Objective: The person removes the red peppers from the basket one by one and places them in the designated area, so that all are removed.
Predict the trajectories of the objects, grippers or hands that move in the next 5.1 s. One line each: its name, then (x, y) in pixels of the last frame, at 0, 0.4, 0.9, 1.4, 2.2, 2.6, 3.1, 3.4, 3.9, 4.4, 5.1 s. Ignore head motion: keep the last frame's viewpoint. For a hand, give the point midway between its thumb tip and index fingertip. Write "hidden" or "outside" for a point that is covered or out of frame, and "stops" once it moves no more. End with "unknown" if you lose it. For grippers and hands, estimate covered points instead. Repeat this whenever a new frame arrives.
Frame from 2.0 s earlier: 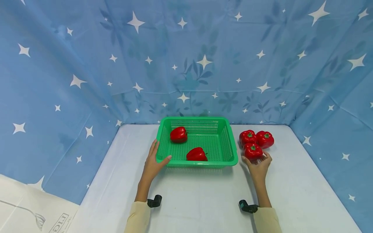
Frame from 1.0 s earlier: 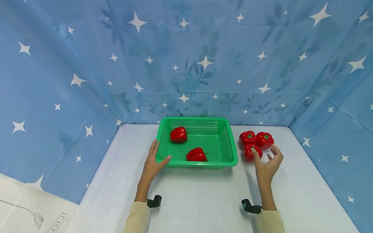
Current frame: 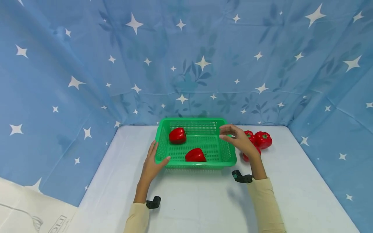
red bell pepper: (195, 156) (195, 156) (195, 156) (195, 156) (195, 156) (195, 155) (194, 155) (194, 156) (194, 153) (194, 145) (197, 138)
right hand: (224, 133) (210, 128) (201, 134) (199, 146) (196, 153) (195, 154) (195, 154) (196, 153) (195, 148) (196, 143) (199, 137)

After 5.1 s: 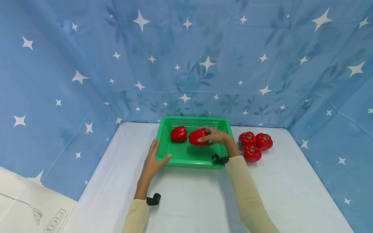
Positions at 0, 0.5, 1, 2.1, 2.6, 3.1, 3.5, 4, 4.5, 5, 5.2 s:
red bell pepper: (199, 137) (200, 137) (203, 136) (214, 136) (227, 135) (252, 136) (271, 143) (277, 155) (274, 157) (271, 156) (271, 155)
right hand: (201, 136) (205, 135) (207, 132) (217, 132) (231, 131) (258, 133) (278, 141) (286, 152) (282, 154) (279, 154) (279, 153)

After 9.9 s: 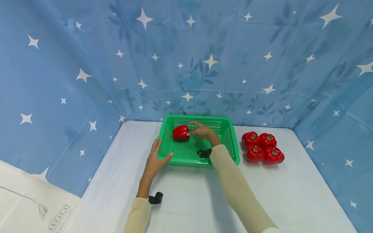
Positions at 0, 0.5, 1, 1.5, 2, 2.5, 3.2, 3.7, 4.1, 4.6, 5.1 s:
red bell pepper: (181, 133) (181, 134) (180, 135) (179, 136) (179, 138) (183, 132) (188, 126) (193, 116) (201, 115) (211, 117) (221, 122)
right hand: (191, 129) (187, 132) (186, 132) (184, 134) (185, 136) (189, 130) (192, 123) (200, 113) (208, 112) (217, 115) (227, 119)

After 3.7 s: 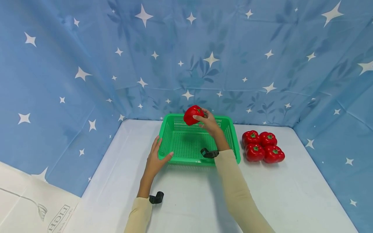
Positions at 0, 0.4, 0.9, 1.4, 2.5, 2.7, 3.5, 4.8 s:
red bell pepper: (194, 115) (202, 114) (212, 116) (222, 121) (262, 144) (267, 154) (264, 168) (263, 168)
right hand: (201, 112) (209, 111) (218, 114) (228, 118) (265, 145) (271, 154) (268, 168) (267, 168)

